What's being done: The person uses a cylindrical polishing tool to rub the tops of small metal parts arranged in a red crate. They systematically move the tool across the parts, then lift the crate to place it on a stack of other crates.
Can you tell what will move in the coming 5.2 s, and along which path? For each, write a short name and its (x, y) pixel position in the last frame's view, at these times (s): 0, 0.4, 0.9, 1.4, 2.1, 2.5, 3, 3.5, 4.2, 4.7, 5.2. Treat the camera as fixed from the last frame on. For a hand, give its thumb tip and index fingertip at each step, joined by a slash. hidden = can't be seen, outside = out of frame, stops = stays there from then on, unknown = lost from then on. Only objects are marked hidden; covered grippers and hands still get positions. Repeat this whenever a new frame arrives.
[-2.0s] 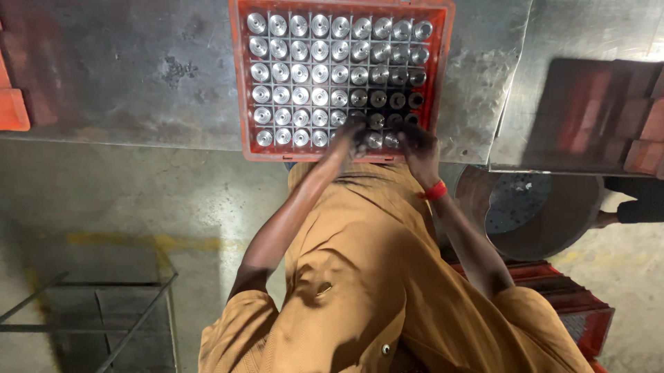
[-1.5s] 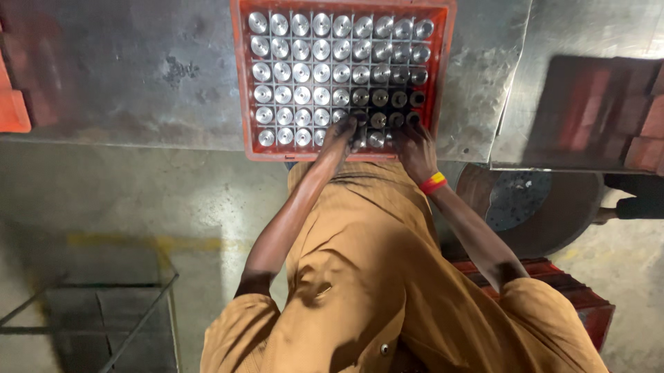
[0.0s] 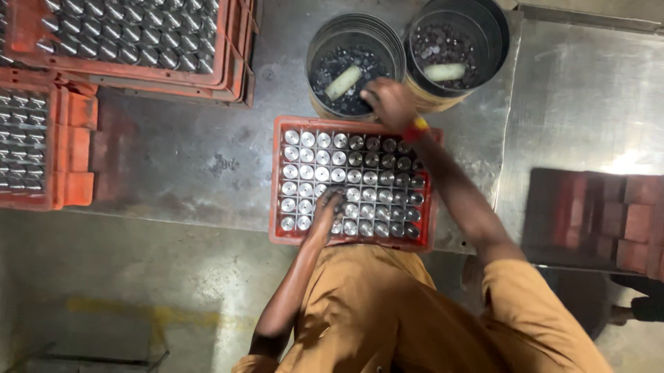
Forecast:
handful of small dark pieces: hidden hidden hidden (381, 102) (354, 189) (339, 190) (348, 187) (324, 186) (314, 185) (334, 191) (311, 185)
left hand: (340, 193)/(344, 191) (330, 185)/(335, 181) (328, 184)/(333, 181) (330, 171)/(338, 169) (354, 167)/(363, 173) (336, 174)/(345, 174) (344, 173)/(352, 177) (321, 168)/(330, 171) (307, 168)/(320, 174) (325, 164)/(341, 192) (309, 167)/(315, 169)
right hand: (362, 99)/(364, 98) (332, 101)/(335, 81) (338, 102)/(341, 95) (378, 81)/(369, 82) (367, 160)/(365, 153) (372, 143)/(371, 136) (351, 177)/(350, 167) (356, 143)/(355, 134) (346, 141)/(340, 134) (331, 170)/(329, 165) (332, 140)/(326, 131)

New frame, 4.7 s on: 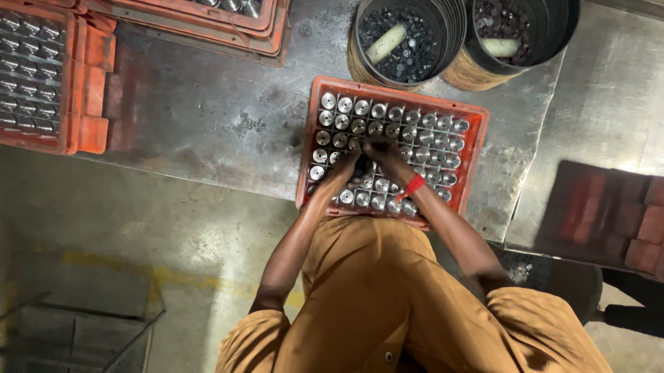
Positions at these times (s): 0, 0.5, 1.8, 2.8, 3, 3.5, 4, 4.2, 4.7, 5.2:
handful of small dark pieces: (360, 165) (336, 156) (329, 155) (362, 174) (362, 176) (382, 177) (371, 174) (377, 175) (373, 178) (391, 184)
left hand: (353, 136)/(366, 167) (336, 137)/(342, 140) (322, 136)/(331, 132) (366, 156)/(371, 160) (365, 157)/(369, 161) (387, 170)/(389, 164) (369, 159)/(375, 162) (384, 165)/(388, 164) (377, 163)/(380, 168) (397, 180)/(397, 177)
right hand: (360, 143)/(357, 137) (364, 110)/(359, 100) (337, 111)/(333, 101) (401, 156)/(404, 149) (426, 146)/(423, 136) (397, 169)/(396, 162) (416, 164)/(411, 154) (411, 170)/(414, 155) (415, 185)/(413, 177) (400, 190)/(404, 179)

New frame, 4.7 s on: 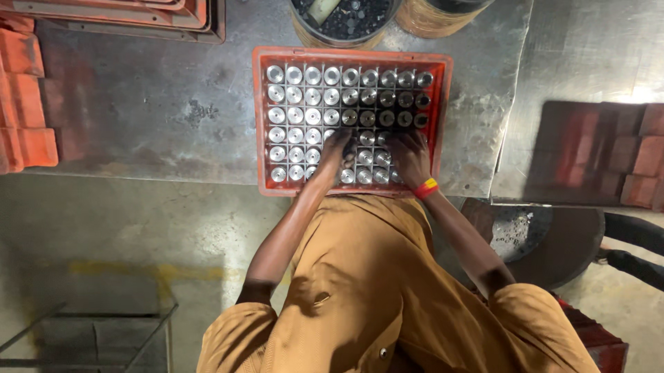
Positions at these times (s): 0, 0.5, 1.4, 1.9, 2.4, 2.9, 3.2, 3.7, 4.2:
handful of small dark pieces: (348, 148) (367, 151) (361, 163) (349, 160) hidden hidden hidden hidden hidden
pale cylindrical roll: (324, 6) (324, 6) (324, 6) (324, 6) (324, 6) (324, 6) (324, 6) outside outside
left hand: (349, 132)/(353, 137) (372, 147)/(373, 144) (370, 155)/(374, 152) (354, 148)/(359, 151) (327, 138)/(328, 138) (285, 115)/(262, 104) (286, 119)/(260, 107) (277, 115)/(249, 105) (272, 113)/(241, 103)
right hand: (392, 149)/(387, 140) (376, 157)/(380, 144) (382, 167)/(385, 159) (384, 178)/(382, 173) (373, 123)/(373, 114) (372, 100)/(366, 93) (370, 76)/(373, 72) (309, 24)/(310, 3) (313, 8)/(319, 4)

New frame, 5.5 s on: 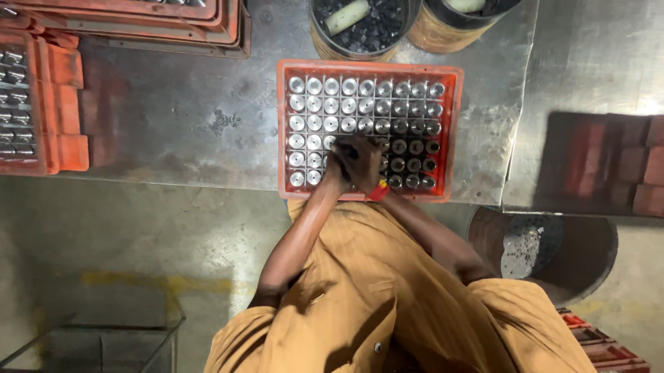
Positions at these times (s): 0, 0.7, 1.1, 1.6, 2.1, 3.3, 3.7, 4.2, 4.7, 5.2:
handful of small dark pieces: (348, 152) (349, 169) (334, 161) (337, 155) (343, 163) (345, 172) (363, 182) (348, 178) (351, 179) (338, 171)
left hand: (343, 135)/(361, 135) (350, 144)/(367, 135) (324, 144)/(340, 129) (324, 140)/(342, 125) (339, 145)/(353, 133) (343, 152)/(352, 155) (367, 167)/(372, 150) (346, 161)/(354, 160) (354, 165)/(364, 158) (340, 151)/(349, 151)
right hand: (336, 145)/(342, 142) (352, 152)/(354, 146) (389, 127)/(386, 119) (374, 139)/(373, 127) (392, 151)/(396, 145) (385, 173)/(379, 164) (377, 174)/(374, 169) (392, 187)/(388, 180) (390, 177)/(390, 166) (379, 132)/(381, 124)

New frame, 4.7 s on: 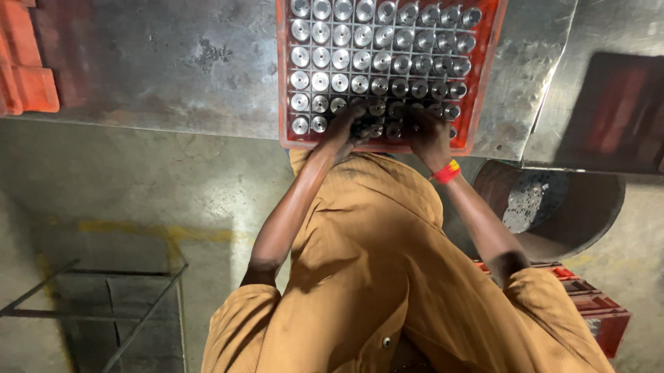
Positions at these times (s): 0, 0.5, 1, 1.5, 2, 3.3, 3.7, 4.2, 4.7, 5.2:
handful of small dark pieces: (359, 126) (345, 116) (336, 115) (347, 112) (343, 110) (343, 119) (350, 120) (343, 117) (350, 118) (335, 112)
left hand: (363, 110)/(375, 101) (348, 92)/(358, 93) (331, 93)/(336, 95) (346, 88)/(353, 91) (341, 85)/(353, 77) (338, 99)/(352, 98) (352, 104)/(361, 98) (340, 99)/(350, 105) (351, 101)/(354, 104) (324, 89)/(335, 94)
right hand: (404, 124)/(405, 111) (397, 68)/(398, 59) (381, 35)/(389, 27) (377, 83)/(376, 71) (380, 69)/(384, 51) (390, 113)/(384, 103) (382, 114)/(379, 96) (390, 126)/(384, 116) (389, 125)/(383, 108) (372, 37)/(373, 28)

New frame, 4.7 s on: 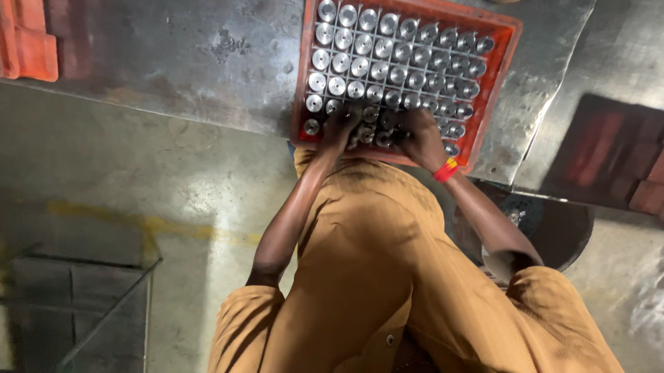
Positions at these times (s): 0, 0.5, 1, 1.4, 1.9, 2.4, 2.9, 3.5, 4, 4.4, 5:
handful of small dark pieces: (355, 126) (342, 119) (357, 109) (342, 117) (359, 120) (344, 119) (343, 124) (359, 130) hidden hidden hidden
left hand: (359, 110)/(360, 113) (334, 96)/(344, 102) (358, 97)/(362, 105) (333, 96)/(340, 106) (358, 104)/(360, 109) (340, 98)/(345, 105) (342, 103)/(347, 111) (364, 120)/(363, 113) (321, 105)/(314, 99) (315, 91)/(289, 79) (309, 90)/(284, 85)
right hand: (392, 137)/(388, 121) (387, 53)/(389, 44) (378, 88)/(375, 76) (382, 79)/(381, 67) (369, 114)/(373, 103) (381, 97)/(374, 85) (382, 121)/(382, 108) (373, 132)/(373, 114) (373, 143)/(369, 137) (393, 85)/(389, 75) outside

